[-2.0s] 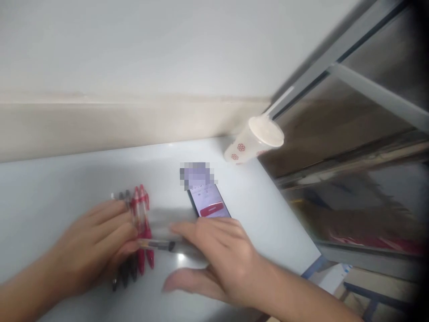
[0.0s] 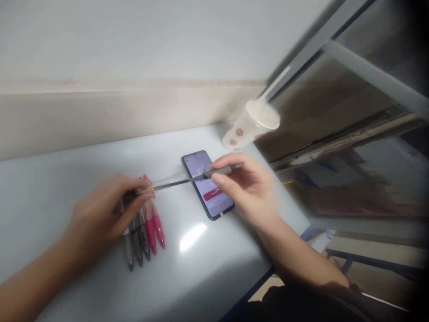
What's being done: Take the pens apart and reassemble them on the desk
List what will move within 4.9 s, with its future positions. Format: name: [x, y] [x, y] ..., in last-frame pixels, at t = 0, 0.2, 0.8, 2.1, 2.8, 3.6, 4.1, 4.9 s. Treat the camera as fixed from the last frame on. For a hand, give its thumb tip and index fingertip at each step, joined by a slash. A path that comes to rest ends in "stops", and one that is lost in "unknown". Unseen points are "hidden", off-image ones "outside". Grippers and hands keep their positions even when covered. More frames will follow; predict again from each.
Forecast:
black gel pen: [171, 184] [170, 183] [165, 200] [163, 199] [169, 215] [177, 221] [196, 201] [211, 172]
left hand: [145, 193]/[147, 190] [145, 193]/[146, 190] [152, 201]/[157, 204] [154, 199]/[159, 199] [159, 219]/[164, 216] [156, 218]/[178, 209] [146, 187]/[151, 186] [145, 188]/[148, 193]
right hand: [210, 171]/[213, 169] [209, 174]/[211, 169] [198, 202]/[192, 201] [190, 206]/[183, 201] [189, 208]/[194, 217] [183, 229]/[175, 207] [193, 203]/[186, 160] [203, 161]/[207, 131]

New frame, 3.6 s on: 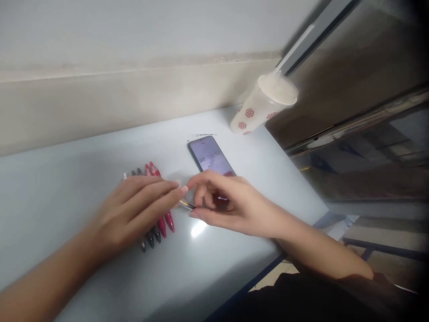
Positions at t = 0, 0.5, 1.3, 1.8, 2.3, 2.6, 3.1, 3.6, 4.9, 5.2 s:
black gel pen: [186, 205] [205, 185] [220, 156] [179, 198] [185, 196] [189, 187] [187, 182] [197, 154] [190, 188] [193, 182]
left hand: [165, 203]/[186, 193] [153, 173]/[158, 173] [153, 175]/[156, 180] [150, 173]/[152, 177] [148, 168]/[144, 165] [173, 194]/[162, 165] [161, 191]/[165, 150] [166, 187]/[159, 152] [162, 179]/[158, 159] [155, 178]/[155, 158]
right hand: [192, 213]/[184, 191] [202, 187]/[192, 143] [211, 143]/[215, 111] [167, 191]/[158, 166] [173, 190]/[162, 160] [177, 183]/[169, 149] [176, 174]/[173, 142] [186, 146]/[195, 109] [178, 175]/[178, 153] [182, 170]/[184, 147]

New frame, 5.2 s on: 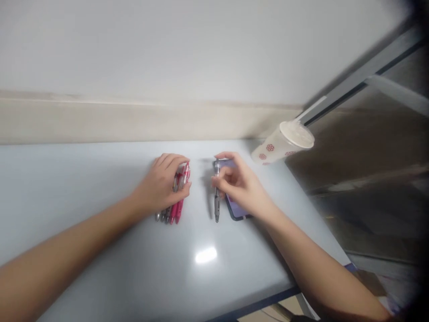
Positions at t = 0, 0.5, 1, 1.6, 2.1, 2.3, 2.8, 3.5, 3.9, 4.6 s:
black gel pen: [217, 191] [217, 198] [212, 196] [208, 191] stops
red gel pen: [182, 194] [182, 194] [182, 194] [182, 194] [189, 173] [192, 172] [194, 178] [194, 175] [199, 171] [209, 165]
left hand: [186, 180]/[190, 166] [185, 180]/[187, 163] [182, 176]/[188, 160] [173, 159]/[177, 150] [180, 154]/[169, 151] [184, 161]/[176, 159] [182, 175]/[181, 185] [183, 176]/[181, 183] [181, 174]/[181, 181] [184, 177]/[188, 177]
right hand: [211, 178]/[214, 162] [208, 184]/[209, 168] [205, 183]/[208, 170] [200, 175]/[196, 170] [202, 189]/[216, 195] [206, 187]/[228, 203] [216, 181]/[221, 191] [217, 176]/[219, 175] [223, 170]/[228, 168] [239, 153]/[243, 152]

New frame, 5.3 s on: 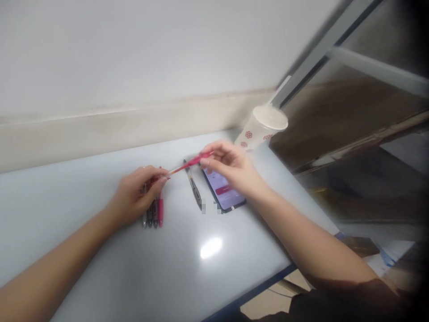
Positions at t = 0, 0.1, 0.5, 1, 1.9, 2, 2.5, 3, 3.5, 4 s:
red gel pen: [178, 168] [177, 174] [176, 174] [169, 171] [181, 165] [177, 163] [177, 167] [175, 177] [176, 181] [178, 183]
left hand: [162, 181]/[168, 179] [162, 183]/[170, 180] [164, 182]/[171, 178] [160, 173]/[158, 163] [188, 147]/[172, 133] [186, 149]/[171, 135] [188, 162]/[175, 147] [190, 170]/[177, 157] [187, 172]/[178, 161] [183, 172]/[177, 164]
right hand: [201, 159]/[204, 155] [197, 167]/[198, 162] [194, 173]/[205, 178] [195, 168]/[204, 185] [191, 172]/[203, 187] [201, 155]/[207, 170] [189, 189]/[192, 187] [194, 177]/[198, 178] [198, 166]/[197, 163] [195, 170]/[192, 172]

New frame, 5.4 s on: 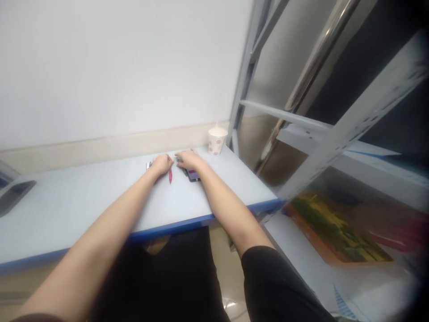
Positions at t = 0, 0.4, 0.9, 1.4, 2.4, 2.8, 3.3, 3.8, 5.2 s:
black gel pen: [184, 169] [176, 162] [175, 169] [175, 173] stops
red gel pen: [156, 179] [156, 179] [156, 179] [157, 173] [156, 157] [162, 162] stops
left hand: [172, 161]/[172, 164] [171, 159]/[170, 160] [167, 156]/[166, 156] [159, 172]/[154, 171] [150, 161]/[147, 158] [157, 165]/[158, 172] [155, 162]/[158, 171] [156, 164]/[160, 170] [157, 163]/[156, 178]
right hand: [178, 164]/[175, 157] [176, 159]/[173, 159] [177, 159]/[171, 156] [168, 161]/[166, 159] [159, 152]/[166, 165] [162, 152]/[176, 166] [164, 157]/[168, 161] [164, 164]/[168, 166] [168, 161]/[173, 160]

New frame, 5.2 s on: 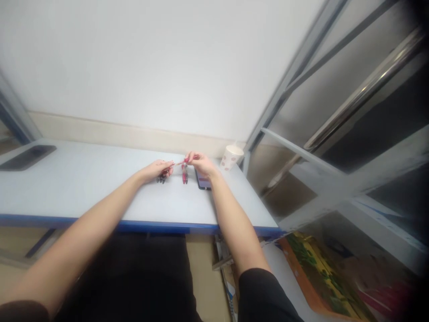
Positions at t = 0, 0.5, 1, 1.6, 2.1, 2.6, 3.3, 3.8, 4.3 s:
left hand: [176, 161]/[170, 175] [173, 161]/[164, 173] [174, 168]/[169, 170] [171, 165]/[169, 164] [171, 164]/[169, 165] [171, 165]/[169, 165] [174, 166]/[173, 167] [174, 165]/[173, 165] [173, 162]/[169, 161]
right hand: [186, 162]/[191, 162] [187, 161]/[192, 162] [189, 157]/[191, 153] [190, 151]/[192, 151] [192, 150]/[194, 151] [192, 151]/[194, 152] [181, 161]/[184, 164] stops

